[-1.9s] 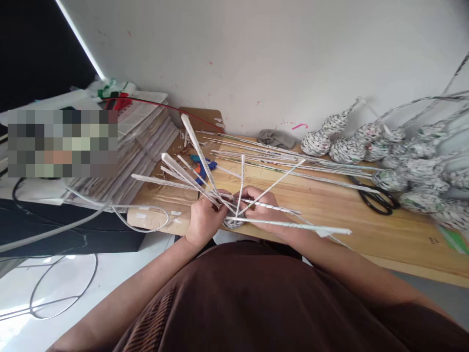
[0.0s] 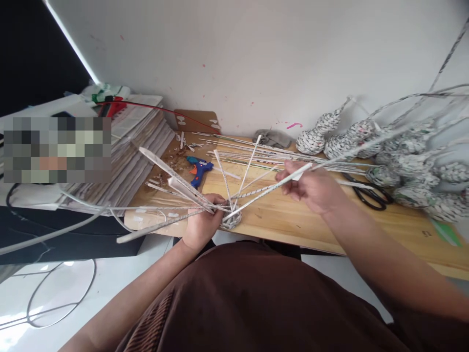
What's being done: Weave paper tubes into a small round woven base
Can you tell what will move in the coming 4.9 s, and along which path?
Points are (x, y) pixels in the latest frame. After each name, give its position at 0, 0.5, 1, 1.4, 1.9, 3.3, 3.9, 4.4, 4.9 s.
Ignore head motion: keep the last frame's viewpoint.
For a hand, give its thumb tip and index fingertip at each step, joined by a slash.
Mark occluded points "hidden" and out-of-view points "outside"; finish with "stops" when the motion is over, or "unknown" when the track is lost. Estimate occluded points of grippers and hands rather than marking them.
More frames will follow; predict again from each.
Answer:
left hand: (222, 204)/(224, 205) (223, 205)/(224, 206) (223, 206)/(221, 208) (223, 205)/(223, 208) (226, 206)/(225, 209) (230, 205)/(230, 207) (231, 209)/(236, 213) (228, 208)/(231, 210) (225, 209)/(229, 210)
right hand: (281, 163)/(280, 177) (241, 207)/(235, 210) (218, 207)/(227, 208) (236, 209)/(230, 208) (235, 207)/(234, 210) (249, 201)/(239, 199) (236, 195)/(239, 200) (243, 222)/(238, 208) (250, 227)/(239, 219)

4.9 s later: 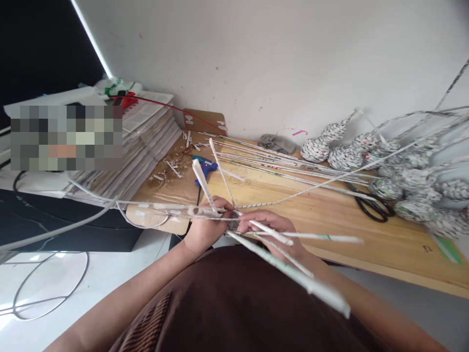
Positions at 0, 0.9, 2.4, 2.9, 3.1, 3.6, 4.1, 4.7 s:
right hand: (254, 229)/(243, 220) (243, 219)/(234, 216) (238, 215)/(235, 214) (241, 216)/(236, 214) (244, 212)/(239, 212) (239, 231)/(236, 233) (229, 220)/(238, 227) (246, 215)/(240, 213)

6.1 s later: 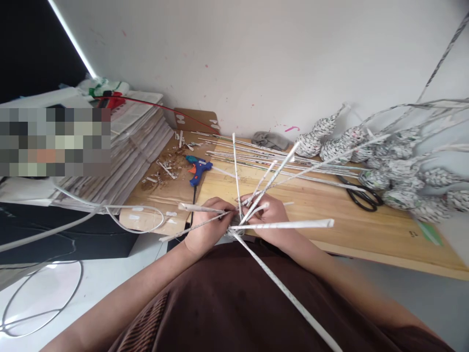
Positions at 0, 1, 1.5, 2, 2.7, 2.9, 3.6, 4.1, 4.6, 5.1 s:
left hand: (234, 212)/(235, 214) (234, 215)/(239, 217) (233, 216)/(240, 218) (234, 219)/(239, 224) (235, 217)/(240, 208) (234, 219)/(239, 209) (230, 213)/(234, 218) (227, 212)/(232, 217) (229, 214)/(229, 213) (228, 213)/(229, 217)
right hand: (245, 211)/(239, 207) (243, 225)/(235, 214) (240, 221)/(239, 214) (234, 209)/(236, 210) (230, 232)/(240, 208) (230, 237)/(242, 207) (246, 211)/(248, 216) (245, 190)/(249, 210) (238, 215)/(235, 213) (229, 206)/(235, 191)

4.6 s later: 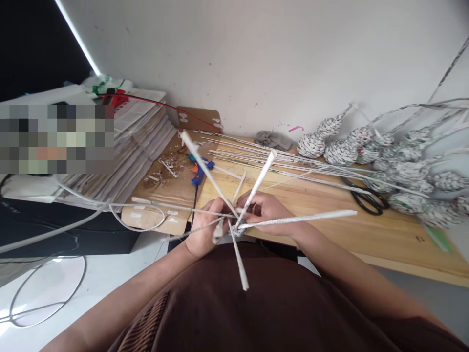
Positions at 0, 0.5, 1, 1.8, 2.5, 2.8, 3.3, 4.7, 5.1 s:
left hand: (231, 214)/(230, 213) (229, 213)/(230, 217) (229, 212)/(232, 209) (229, 216)/(238, 215) (232, 212)/(237, 210) (236, 213)/(240, 211) (232, 211)/(233, 209) (237, 214)/(237, 214) (237, 214)/(237, 215)
right hand: (240, 215)/(236, 214) (230, 206)/(237, 191) (241, 215)/(240, 216) (240, 211)/(240, 205) (247, 217)/(244, 217) (248, 217)/(242, 216) (265, 203)/(266, 200) (245, 202)/(252, 215) (244, 207)/(244, 207)

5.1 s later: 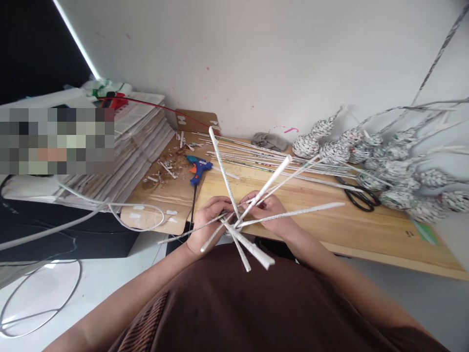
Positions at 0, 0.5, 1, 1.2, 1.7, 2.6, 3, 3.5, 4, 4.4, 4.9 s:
left hand: (235, 213)/(235, 213) (237, 215)/(238, 217) (232, 214)/(236, 216) (232, 215)/(235, 216) (229, 213)/(232, 214) (229, 217)/(233, 221) (231, 214)/(233, 214) (229, 218)/(236, 215) (229, 217)/(237, 217) (228, 212)/(236, 213) (228, 203)/(234, 205)
right hand: (242, 205)/(242, 205) (271, 179)/(261, 182) (241, 220)/(237, 216) (239, 218)/(238, 217) (242, 220)/(240, 219) (239, 222)/(236, 223) (235, 228)/(236, 226) (238, 227)/(236, 226) (247, 221)/(239, 213) (239, 205)/(235, 203) (232, 196)/(231, 190)

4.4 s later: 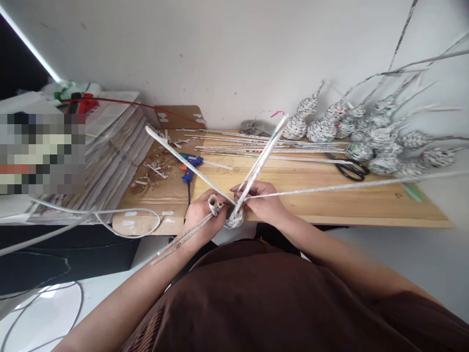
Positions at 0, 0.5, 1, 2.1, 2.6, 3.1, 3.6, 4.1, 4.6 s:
small woven paper-tube base with spokes: (234, 216) (230, 206) (232, 206) (230, 193) (225, 195) stops
left hand: (226, 202)/(234, 202) (225, 194)/(231, 194) (225, 195)/(228, 195) (227, 200)/(225, 181) (219, 191)/(221, 184) (221, 184)/(220, 182) (219, 185)/(219, 188) (220, 191)/(219, 194) (219, 188)/(220, 190)
right hand: (235, 194)/(232, 192) (228, 185)/(226, 180) (238, 195)/(233, 194) (229, 177)/(226, 180) (229, 180)/(224, 183) (230, 180)/(226, 186) (229, 177)/(227, 182) (228, 180)/(234, 189) (234, 186)/(227, 187)

